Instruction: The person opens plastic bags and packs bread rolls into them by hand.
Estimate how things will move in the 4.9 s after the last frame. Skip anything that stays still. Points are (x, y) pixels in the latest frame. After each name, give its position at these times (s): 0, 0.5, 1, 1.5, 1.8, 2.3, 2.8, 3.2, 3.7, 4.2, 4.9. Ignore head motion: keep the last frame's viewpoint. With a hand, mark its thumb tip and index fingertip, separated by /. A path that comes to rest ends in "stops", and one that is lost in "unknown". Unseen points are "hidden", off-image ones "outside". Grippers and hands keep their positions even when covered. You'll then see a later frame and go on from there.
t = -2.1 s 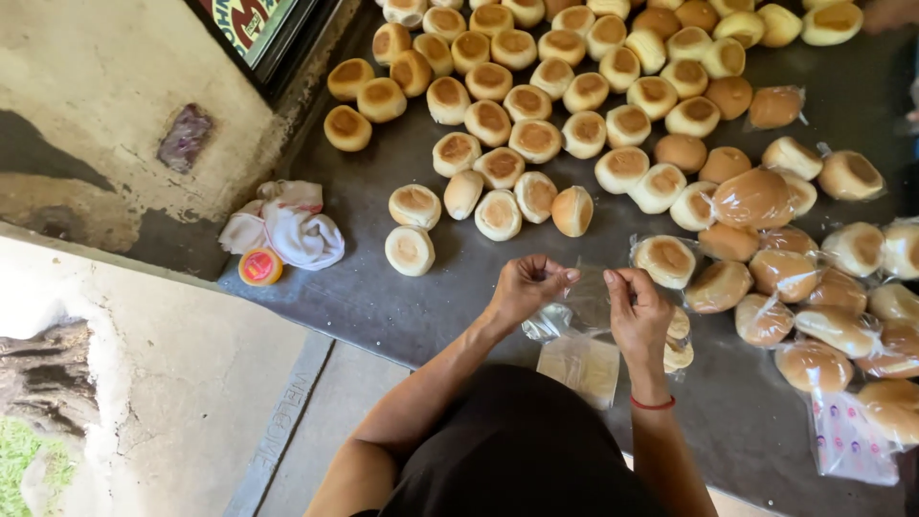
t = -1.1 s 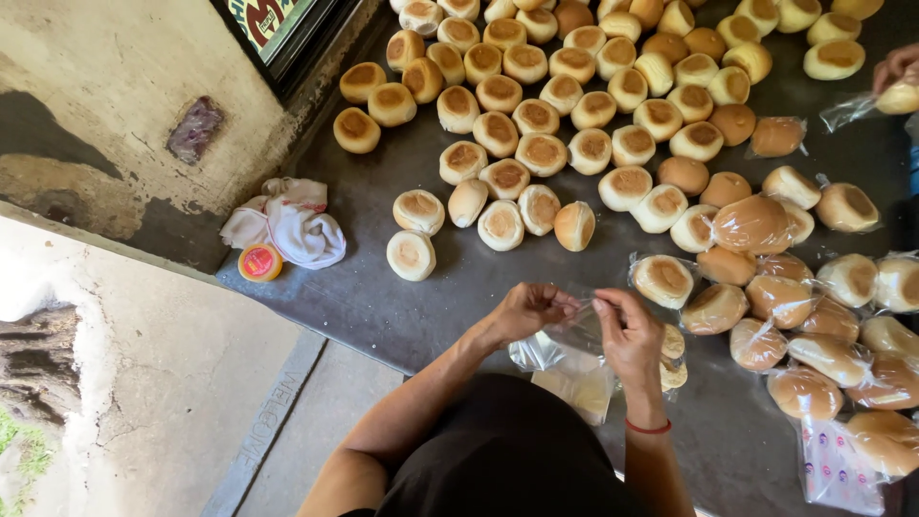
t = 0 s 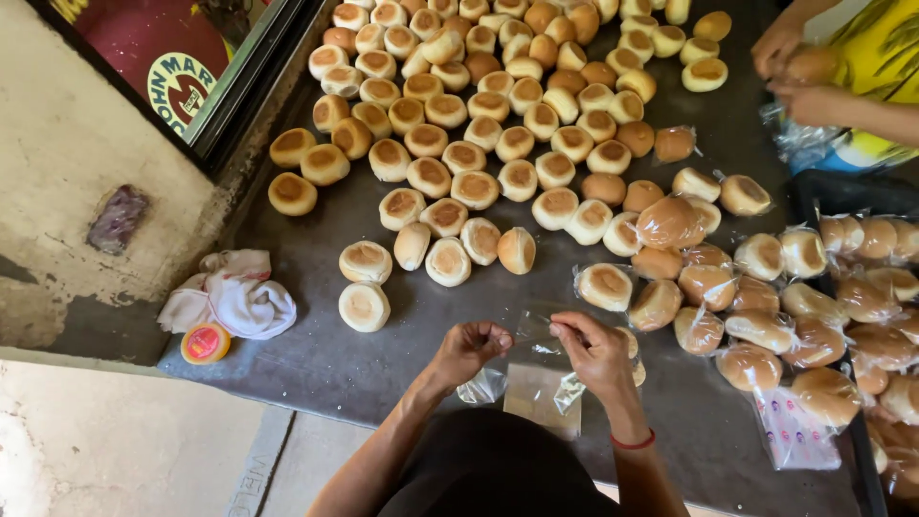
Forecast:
golden bread roll: (517, 250) (517, 250) (517, 250) (517, 250) (517, 250) (517, 250) (500, 236) (495, 311) (477, 331) (505, 337) (502, 363)
clear plastic bag: (540, 349) (543, 343) (529, 361) (522, 350) (517, 314) (473, 309) (431, 347) (459, 380) (435, 370) (418, 426) (488, 384)
crumpled clear plastic: (481, 386) (493, 383) (502, 388) (501, 397) (487, 349) (465, 344) (384, 375) (479, 378) (409, 357) (468, 406) hidden
left hand: (508, 338)/(510, 345) (516, 334)/(512, 345) (510, 335)/(513, 334) (500, 334)/(508, 337) (482, 325)/(500, 315) (452, 325)/(465, 303) (422, 343)/(428, 323) (475, 345)/(479, 308) (469, 342)/(463, 298) (489, 358)/(492, 309) (491, 362)/(495, 314)
right hand: (557, 325)/(557, 316) (552, 327)/(551, 318) (512, 337)/(529, 328) (533, 326)/(534, 320) (534, 327)/(536, 320) (487, 308)/(492, 304) (485, 263)/(498, 211) (499, 315)/(528, 271) (494, 351)/(487, 312) (513, 351)/(525, 301) (503, 392)/(500, 327)

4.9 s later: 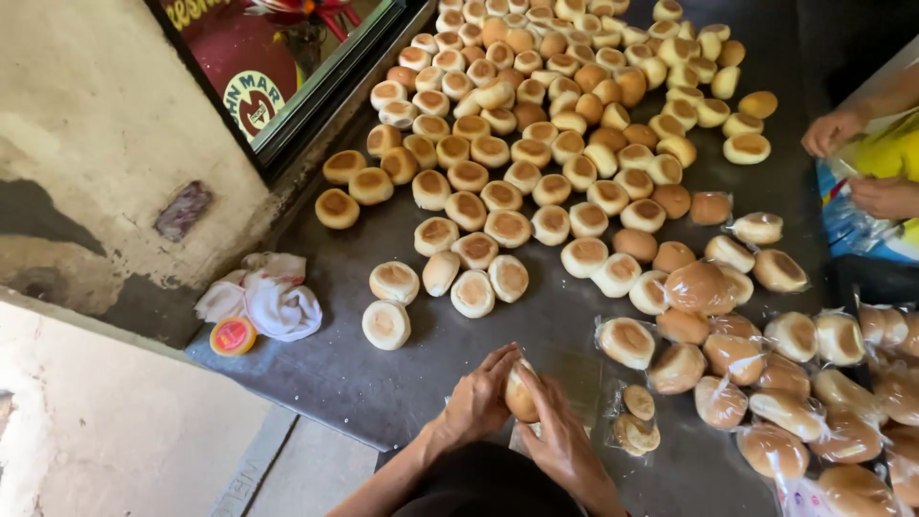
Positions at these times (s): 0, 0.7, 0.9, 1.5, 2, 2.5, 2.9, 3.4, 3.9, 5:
golden bread roll: (523, 393) (509, 401) (524, 407) (560, 357) (526, 436) (514, 399) (508, 409) (552, 289) stops
clear plastic bag: (523, 393) (514, 401) (525, 404) (555, 358) (524, 431) (512, 400) (506, 406) (550, 293) stops
crumpled clear plastic: hidden hidden (439, 355) (493, 425) (461, 371) (495, 426) (509, 431) (506, 418) (517, 431) (506, 446)
left hand: (507, 398)/(516, 350) (500, 383)/(498, 373) (509, 382)/(506, 379) (521, 370)/(529, 379) (534, 385)/(536, 376) (517, 377)/(523, 377) (500, 375)/(501, 374) (505, 397)/(509, 369) (526, 401)/(525, 374) (511, 430)/(512, 412)
right hand: (517, 429)/(520, 363) (547, 404)/(549, 402) (553, 386)/(561, 390) (525, 403)/(528, 398) (541, 379)/(538, 381) (520, 386)/(519, 373) (526, 412)/(528, 411) (529, 389)/(530, 367) (530, 390)/(524, 394) (514, 405)/(520, 408)

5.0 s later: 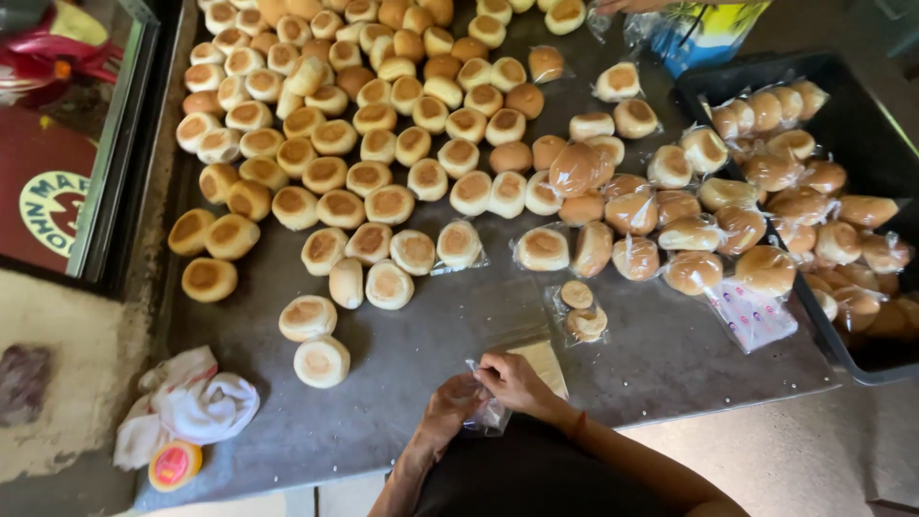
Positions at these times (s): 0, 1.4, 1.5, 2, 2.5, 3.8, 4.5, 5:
clear plastic bag: hidden hidden hidden hidden (463, 364) (465, 350) (481, 336) (498, 355)
crumpled clear plastic: (488, 412) (481, 386) (480, 389) (473, 387) (465, 394) (472, 384) (483, 383) (445, 402)
left hand: (486, 396)/(481, 377) (471, 371)/(465, 354) (472, 373)/(466, 357) (470, 374)/(467, 355) (456, 368)/(455, 358) (463, 362)/(461, 352) (477, 346)/(481, 334) (444, 385)/(436, 357)
right hand: (478, 372)/(485, 371) (466, 346)/(472, 349) (464, 347)/(472, 350) (459, 344)/(466, 347) (453, 336)/(467, 341) (463, 328)/(468, 330) (492, 329)/(485, 331) (512, 323)/(508, 326)

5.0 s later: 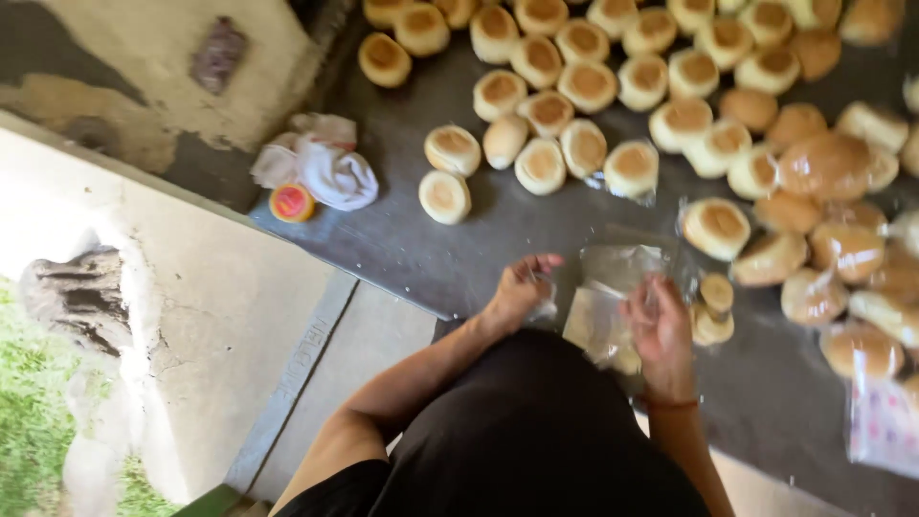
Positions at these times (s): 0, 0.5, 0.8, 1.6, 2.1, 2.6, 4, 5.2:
clear plastic bag: (620, 299) (577, 328) (581, 322) (612, 317) (597, 319) (569, 263) (624, 306) (616, 330)
crumpled clear plastic: (541, 306) (534, 327) (538, 320) (570, 317) (555, 326) (546, 292) (552, 297) (568, 320)
left hand: (549, 291)/(558, 263) (566, 286)/(569, 279) (567, 285)/(566, 268) (612, 274)/(617, 267) (590, 291)/(596, 282) (565, 215)/(583, 207) (611, 247)/(617, 244) (602, 280)/(602, 281)
right hand: (656, 280)/(651, 280) (573, 302)/(571, 292) (579, 297)/(576, 292) (639, 286)/(644, 261) (600, 280)/(599, 293) (572, 231)/(580, 245) (641, 250)/(634, 251) (630, 267)/(629, 274)

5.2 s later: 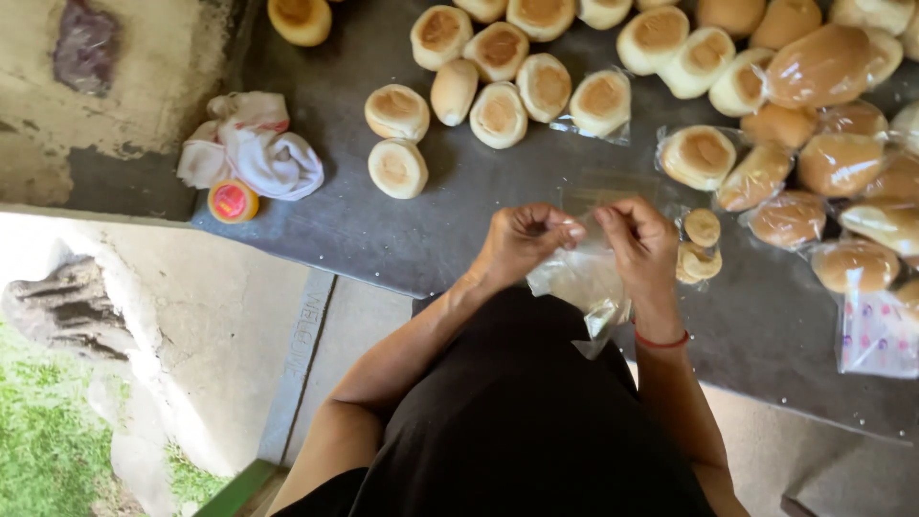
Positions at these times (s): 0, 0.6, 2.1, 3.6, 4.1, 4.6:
pale bread roll with browned base: (498, 115) (498, 115) (498, 115) (580, 162) (566, 186) (558, 201)
clear plastic bag: (596, 280) (602, 278) (559, 284) (548, 214) (561, 193) (570, 197)
crumpled clear plastic: (544, 277) (530, 296) (527, 298) (517, 260) (515, 251) (497, 252)
left hand: (574, 229)/(576, 230) (561, 249)/(564, 247) (539, 242)/(544, 249) (537, 194)/(533, 134) (547, 198)/(570, 149) (534, 196)/(562, 167)
right hand: (603, 211)/(603, 218) (606, 232)/(607, 240) (558, 248)/(566, 245) (578, 187)/(598, 129) (550, 225)/(581, 147) (598, 220)/(605, 209)

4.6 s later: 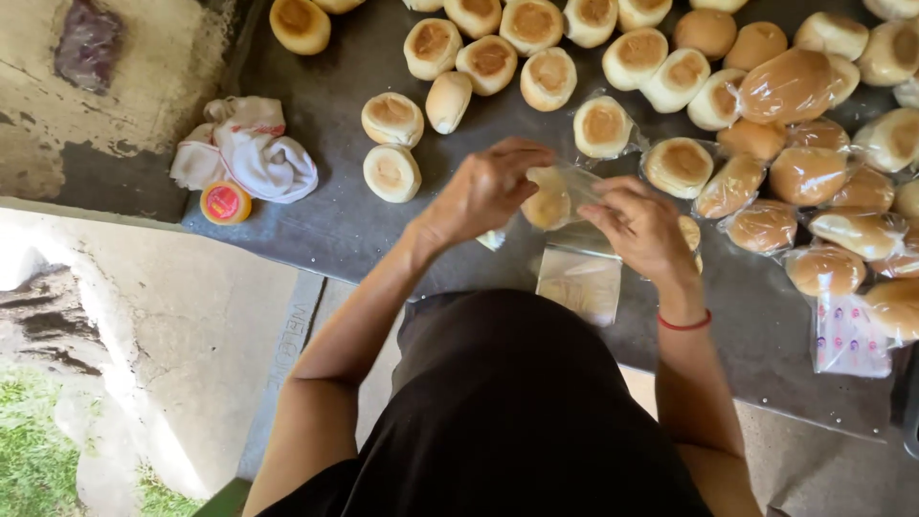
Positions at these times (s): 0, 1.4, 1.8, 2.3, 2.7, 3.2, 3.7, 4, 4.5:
pale bread roll with browned base: (547, 198) (552, 223) (550, 223) (672, 177) (769, 140) (889, 95) stops
clear plastic bag: (559, 195) (544, 221) (543, 218) (658, 177) (757, 142) (889, 95) stops
crumpled clear plastic: (491, 238) hidden (528, 259) (506, 258) (508, 272) (506, 280) (501, 281) (504, 290) (492, 286)
small toasted bread piece: (695, 263) (695, 263) (695, 263) (695, 263) (672, 271) (684, 277) (691, 291) (712, 286) (694, 357)
left hand: (528, 185)/(555, 156) (567, 204)/(580, 195) (567, 208)/(566, 207) (533, 202)/(535, 200) (541, 223)/(541, 221) (533, 230)/(536, 228) (529, 231)/(531, 229) (536, 240)/(539, 235) (511, 234)/(516, 232)
right hand: (587, 211)/(594, 201) (574, 203)/(572, 194) (584, 209)/(592, 205) (776, 225)/(798, 222) (686, 271)/(701, 275) (704, 271)/(713, 271) (709, 282)/(718, 284) (739, 283)/(757, 252) (567, 438)/(654, 426)

